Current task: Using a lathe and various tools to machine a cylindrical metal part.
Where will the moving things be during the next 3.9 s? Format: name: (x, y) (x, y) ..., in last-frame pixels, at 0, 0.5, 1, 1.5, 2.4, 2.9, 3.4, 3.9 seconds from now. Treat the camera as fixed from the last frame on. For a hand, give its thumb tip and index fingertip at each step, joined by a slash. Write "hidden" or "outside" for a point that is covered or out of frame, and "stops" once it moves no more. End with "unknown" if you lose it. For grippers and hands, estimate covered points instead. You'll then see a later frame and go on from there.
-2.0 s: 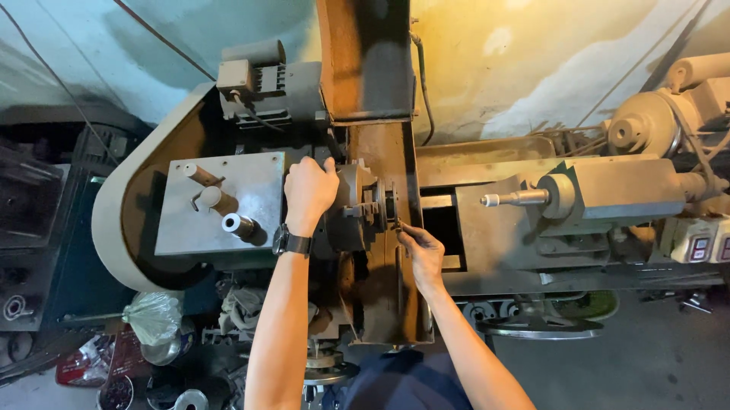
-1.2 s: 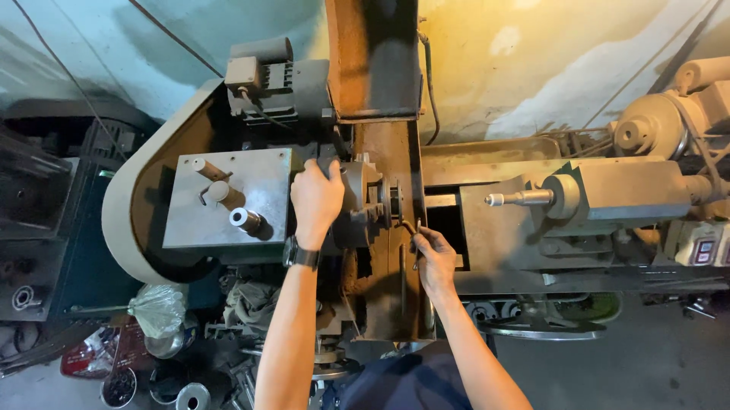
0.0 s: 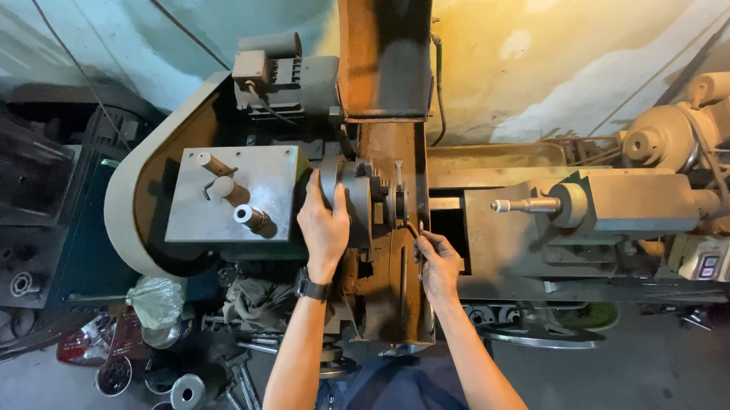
round steel lathe chuck: (351, 207) (352, 201) (353, 204) (352, 202) (344, 191) stops
large spoked handwheel: (538, 337) (538, 337) (538, 337) (538, 337) (538, 337) (538, 337) (528, 325) (525, 360)
grinding spindle carriage with motor: (636, 203) (636, 203) (636, 203) (636, 203) (636, 203) (636, 203) (577, 208) (558, 249)
left hand: (339, 186)/(319, 169) (346, 180)/(318, 157) (345, 191)/(324, 173) (345, 202)/(323, 181) (330, 319)/(319, 301) (362, 338)/(365, 327) (543, 357)/(530, 343) (497, 340)/(492, 326)
right hand: (424, 240)/(423, 233) (419, 242)/(418, 235) (413, 238)/(412, 236) (420, 244)/(420, 240) (429, 306)/(426, 299) (477, 377)/(477, 367) (448, 356)/(462, 344) (560, 386)/(553, 397)

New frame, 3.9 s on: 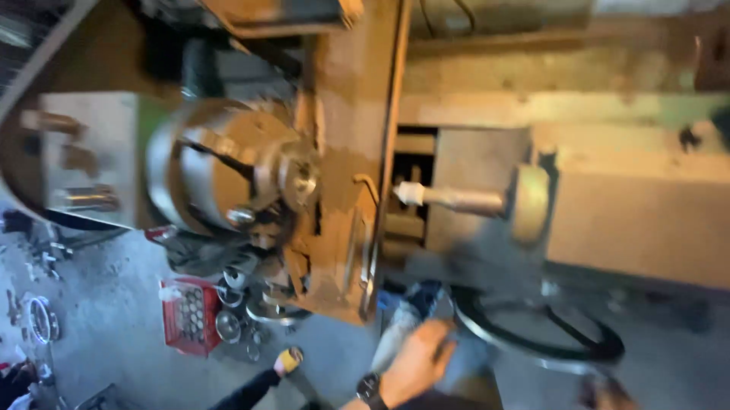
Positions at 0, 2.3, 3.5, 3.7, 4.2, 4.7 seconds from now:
large spoked handwheel: (538, 330) (506, 329) (537, 322) stops
grinding spindle carriage with motor: (639, 211) (509, 193) (461, 206) stops
left hand: (452, 340)/(454, 321) (242, 345)/(236, 337) (292, 304)/(292, 301) (314, 293)/(314, 288) (321, 310)/(322, 315) (326, 329)/(320, 330)
right hand: (577, 367)/(566, 372) (481, 367)/(480, 361) (287, 349)/(293, 333) (291, 352)/(297, 337) (321, 320)/(324, 310) (344, 314)/(345, 306)

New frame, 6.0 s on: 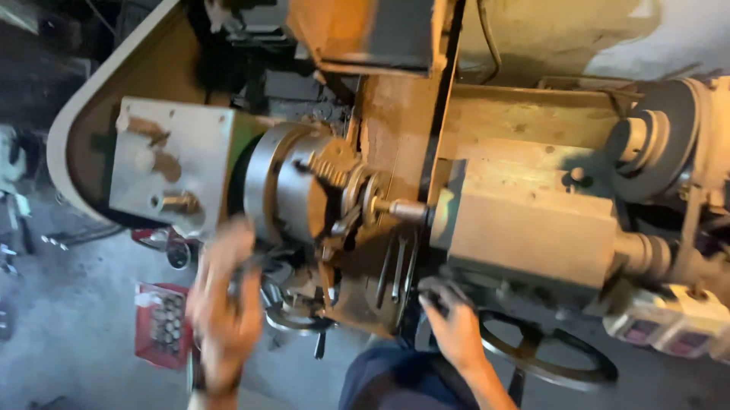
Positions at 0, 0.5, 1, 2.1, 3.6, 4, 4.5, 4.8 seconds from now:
round steel lathe chuck: (294, 186) (332, 170) (307, 180) (325, 180) (301, 197) (277, 227) (256, 222) (256, 222)
straight steel bar: (383, 271) (406, 249) (406, 287) (337, 337) (393, 331) (391, 338) (386, 335) (350, 333)
small steel handwheel with crank: (299, 317) (299, 317) (299, 317) (305, 319) outside outside (256, 357) (286, 325)
left hand: (258, 263)/(258, 237) (309, 113)/(289, 120) (285, 253)/(254, 245) (293, 310)/(289, 311) (309, 235)/(283, 217) (284, 162)/(260, 137) (300, 289)/(293, 274) (291, 298)/(277, 302)
right hand: (421, 302)/(421, 290) (386, 274)/(387, 265) (405, 293)/(402, 281) (336, 339)/(335, 330) (394, 318)/(388, 324) (392, 323)/(388, 328) (385, 327)/(383, 328) (350, 328)/(349, 328)

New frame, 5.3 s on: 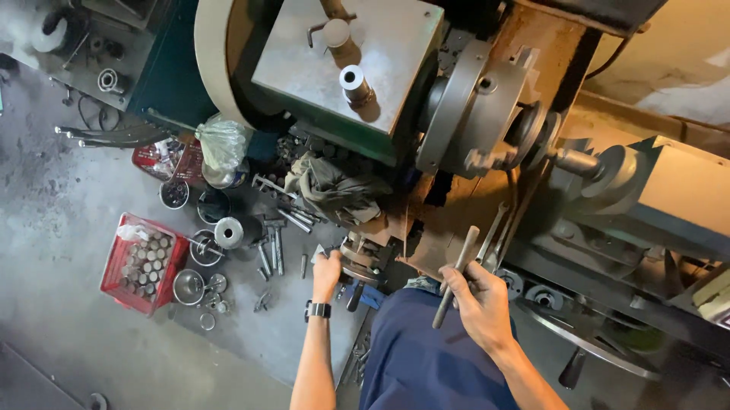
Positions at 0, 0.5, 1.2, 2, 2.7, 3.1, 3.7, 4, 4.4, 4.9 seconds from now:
round steel lathe chuck: (473, 112) (461, 119) (461, 120) (463, 115) (463, 115) (454, 126) (446, 116) (472, 111) (459, 103) (458, 112)
straight steel bar: (455, 277) (496, 286) (507, 283) (453, 271) (431, 269) (498, 264) (507, 265) (489, 266) (493, 266) (476, 241)
small steel handwheel with crank: (356, 271) (421, 330) (421, 330) (348, 274) (347, 275) (433, 334) (433, 334) (433, 334) (433, 334) (352, 266)
left hand: (335, 249)/(327, 258) (469, 67)/(452, 53) (427, 183)/(408, 159) (317, 255)/(301, 253) (329, 253)/(311, 255) (473, 91)/(463, 65) (423, 179)/(404, 156) (476, 56)/(465, 21) (433, 164)/(414, 133) (345, 246)/(322, 254)
right hand: (448, 274)/(442, 276) (493, 276)/(484, 278) (505, 272)/(496, 276) (451, 274)/(443, 269) (427, 273)/(419, 268) (497, 262)/(484, 258) (508, 260)/(494, 259) (489, 262)/(479, 260) (487, 267)/(479, 264) (470, 232)/(467, 237)

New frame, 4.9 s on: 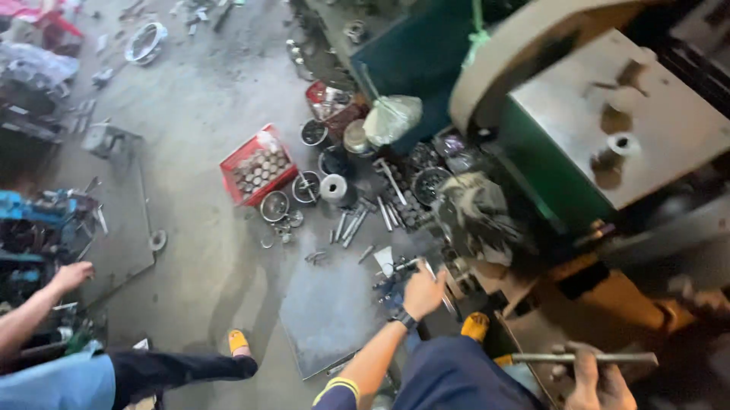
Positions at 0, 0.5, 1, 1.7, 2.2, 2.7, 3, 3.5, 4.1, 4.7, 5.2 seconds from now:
round steel lathe chuck: (670, 237) (661, 243) (652, 248) (710, 258) (690, 244) (672, 238) (672, 238) (655, 246) (632, 231) (670, 237) (673, 250)
straight steel bar: (584, 359) (598, 360) (625, 408) (608, 392) (593, 390) (536, 340) (545, 350) (611, 409) (596, 404) (594, 404) (588, 397)
small steel handwheel with crank: (440, 289) (418, 283) (418, 283) (418, 283) (418, 283) (423, 290) (426, 295) outside stops
left hand: (442, 271)/(416, 262) (489, 267)/(467, 248) outside/(706, 193) (689, 235)/(695, 204) (566, 274)/(571, 243) (422, 265)/(403, 260) (420, 258)/(402, 259) outside/(729, 180) (562, 279)/(564, 250) (635, 253)/(637, 216) (693, 222)/(706, 195)
right hand: (585, 346)/(574, 349) (577, 348)/(565, 342) (627, 408)/(609, 390) (608, 388)/(598, 375) (592, 385)/(580, 374) (535, 341)/(521, 324) (546, 352)/(533, 335) outside/(599, 394) (610, 409)/(587, 388) (603, 407)/(580, 389) (602, 401)/(579, 384)

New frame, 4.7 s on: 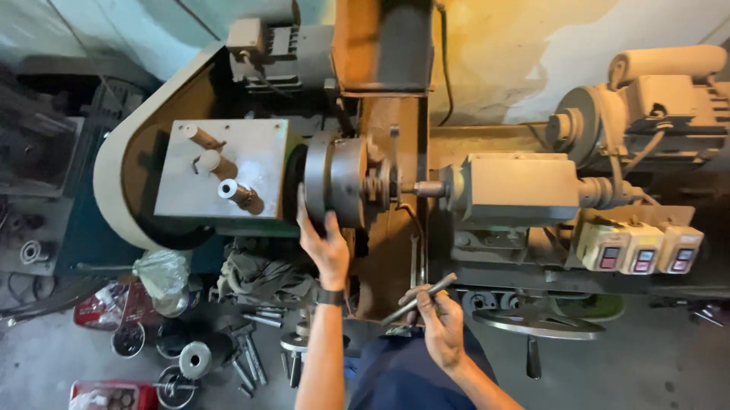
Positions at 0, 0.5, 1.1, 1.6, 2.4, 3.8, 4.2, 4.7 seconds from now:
straight steel bar: (419, 298) (410, 301) (415, 105) (404, 115) (448, 237) (361, 315) (375, 311) (424, 299)
small steel handwheel with crank: (297, 343) (297, 343) (297, 343) (297, 343) (297, 343) (305, 347) (315, 341) (330, 356)
left hand: (331, 208)/(306, 191) (324, 171)/(311, 154) (338, 143)/(319, 149) (337, 142)/(317, 143) (336, 233)/(308, 225) (281, 339)/(275, 344) (284, 330)/(280, 340) (337, 152)/(317, 153)
right hand: (421, 296)/(408, 299) (414, 295)/(402, 299) (408, 96)/(412, 109) (392, 110)/(400, 127) (451, 227)/(440, 237) (356, 315)/(352, 317) (370, 312)/(365, 314) (415, 304)/(412, 297)

